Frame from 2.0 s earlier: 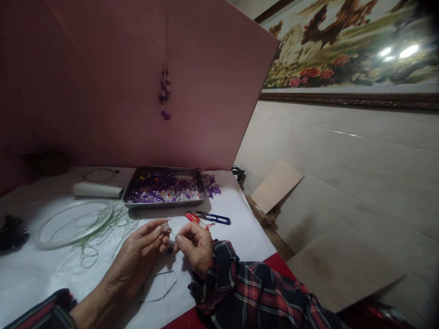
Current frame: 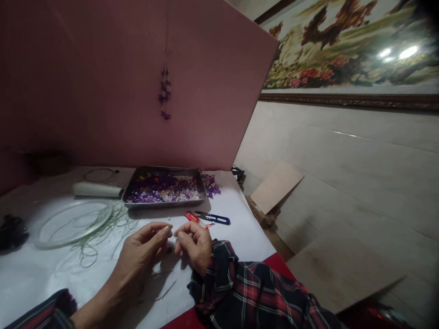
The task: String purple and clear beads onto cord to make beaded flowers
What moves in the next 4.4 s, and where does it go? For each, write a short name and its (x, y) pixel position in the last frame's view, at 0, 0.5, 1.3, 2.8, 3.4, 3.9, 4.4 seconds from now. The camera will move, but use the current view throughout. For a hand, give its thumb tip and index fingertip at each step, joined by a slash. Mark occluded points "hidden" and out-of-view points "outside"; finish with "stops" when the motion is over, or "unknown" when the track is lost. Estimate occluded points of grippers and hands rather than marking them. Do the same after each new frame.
left hand: (173, 227)/(171, 229) (176, 231)/(174, 233) (171, 230)/(171, 226) (174, 234)/(174, 231) (172, 237)/(171, 226) stops
right hand: (178, 233)/(175, 236) (174, 234)/(175, 240) (179, 234)/(180, 239) stops

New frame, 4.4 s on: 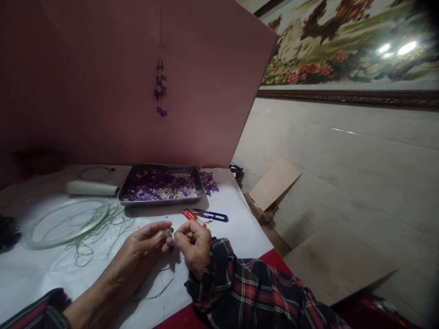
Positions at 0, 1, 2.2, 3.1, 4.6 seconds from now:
clear flower-shaped bead: (168, 233) (171, 235) (172, 234) (171, 235) (152, 227)
left hand: (169, 235)/(169, 226) (172, 235)/(171, 228) (175, 237)/(170, 231) (177, 238)/(172, 231) (155, 216)/(153, 219)
right hand: (176, 233)/(177, 239) (173, 234)/(173, 240) (177, 231)/(174, 229) (175, 230)/(174, 229) (191, 214)/(178, 222)

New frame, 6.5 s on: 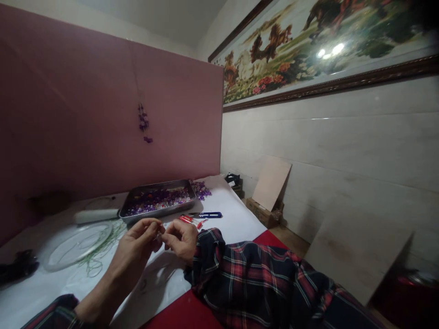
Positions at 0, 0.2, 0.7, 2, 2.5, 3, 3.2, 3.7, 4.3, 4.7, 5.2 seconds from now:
thin green cord with purple bead: (164, 237) (163, 239) (164, 236) (168, 226) (168, 225) (166, 230) (164, 234) (170, 238) (166, 241) (171, 245) (167, 241)
left hand: (162, 224)/(160, 226) (160, 228)/(159, 226) (160, 231)/(160, 224) (165, 234)/(160, 224) (164, 233)/(162, 223) (164, 228)/(163, 222) (161, 228)/(161, 224) (161, 226)/(159, 228) (162, 226)/(159, 229) (163, 233)/(163, 226) (166, 227)/(161, 239)
right hand: (160, 237)/(165, 242) (161, 238)/(165, 244) (163, 236)/(169, 243) (173, 229)/(175, 236) (173, 230)/(176, 237) (172, 234)/(172, 240) (170, 236)/(171, 243) (174, 222)/(169, 227) (161, 234)/(167, 236) (167, 232)/(169, 238) (166, 235)/(168, 238)

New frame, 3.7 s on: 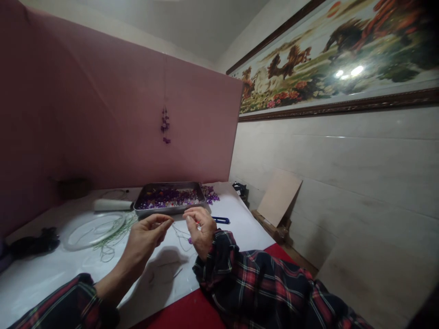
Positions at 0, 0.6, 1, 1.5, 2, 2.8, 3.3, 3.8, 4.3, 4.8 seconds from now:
thin green cord with purple bead: (182, 233) (178, 235) (182, 241) (179, 236) (183, 243) (180, 236) stops
left hand: (175, 220)/(172, 223) (176, 220)/(172, 224) (175, 228)/(176, 222) (180, 222)/(173, 233) (171, 228)/(174, 217) (173, 228)/(177, 219) (171, 227)/(175, 220) (171, 228)/(174, 219) (174, 232)/(174, 219) (173, 233)/(174, 219)
right hand: (187, 219)/(181, 223) (175, 228)/(179, 232) (180, 227)/(181, 234) (178, 230)/(179, 234) (181, 227)/(181, 233) stops

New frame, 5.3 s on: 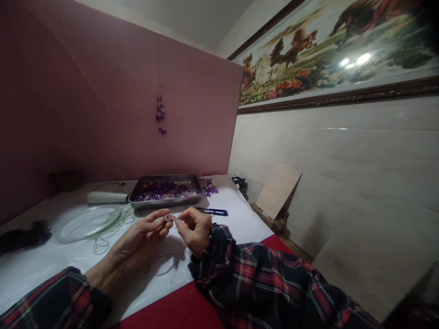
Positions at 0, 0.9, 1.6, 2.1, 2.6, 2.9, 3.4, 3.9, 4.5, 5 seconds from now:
left hand: (165, 223)/(166, 212) (167, 220)/(169, 212) (167, 220)/(171, 212) (169, 222)/(171, 212) (170, 223)/(171, 213) (170, 224)/(170, 213) (170, 222)/(169, 211) (173, 221)/(169, 210) stops

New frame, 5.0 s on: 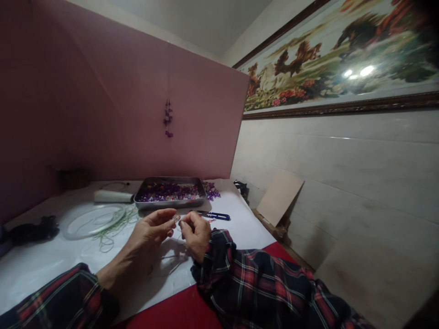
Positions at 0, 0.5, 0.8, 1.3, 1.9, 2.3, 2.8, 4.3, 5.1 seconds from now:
clear flower-shaped bead: (177, 218) (178, 219) (178, 219) (175, 218) (178, 221) (177, 222) (174, 243) hidden (180, 225)
thin green cord with purple bead: (180, 230) (180, 230) (181, 230) (180, 231) (180, 231) (180, 231) (174, 231) (189, 217) (189, 215)
left hand: (179, 221)/(174, 213) (180, 225)/(175, 214) (180, 222)/(175, 215) (174, 221)/(173, 214) (181, 223)/(176, 216) (178, 217)/(177, 220) (174, 213)/(172, 216) (191, 232)/(191, 227) (185, 225)/(183, 219)
right hand: (182, 223)/(181, 229) (181, 222)/(180, 229) (182, 222)/(180, 228) (181, 223)/(180, 229) (181, 223)/(180, 229) (181, 224)/(180, 229) (185, 216)/(178, 219) (208, 187)/(205, 194) (207, 194)/(201, 201)

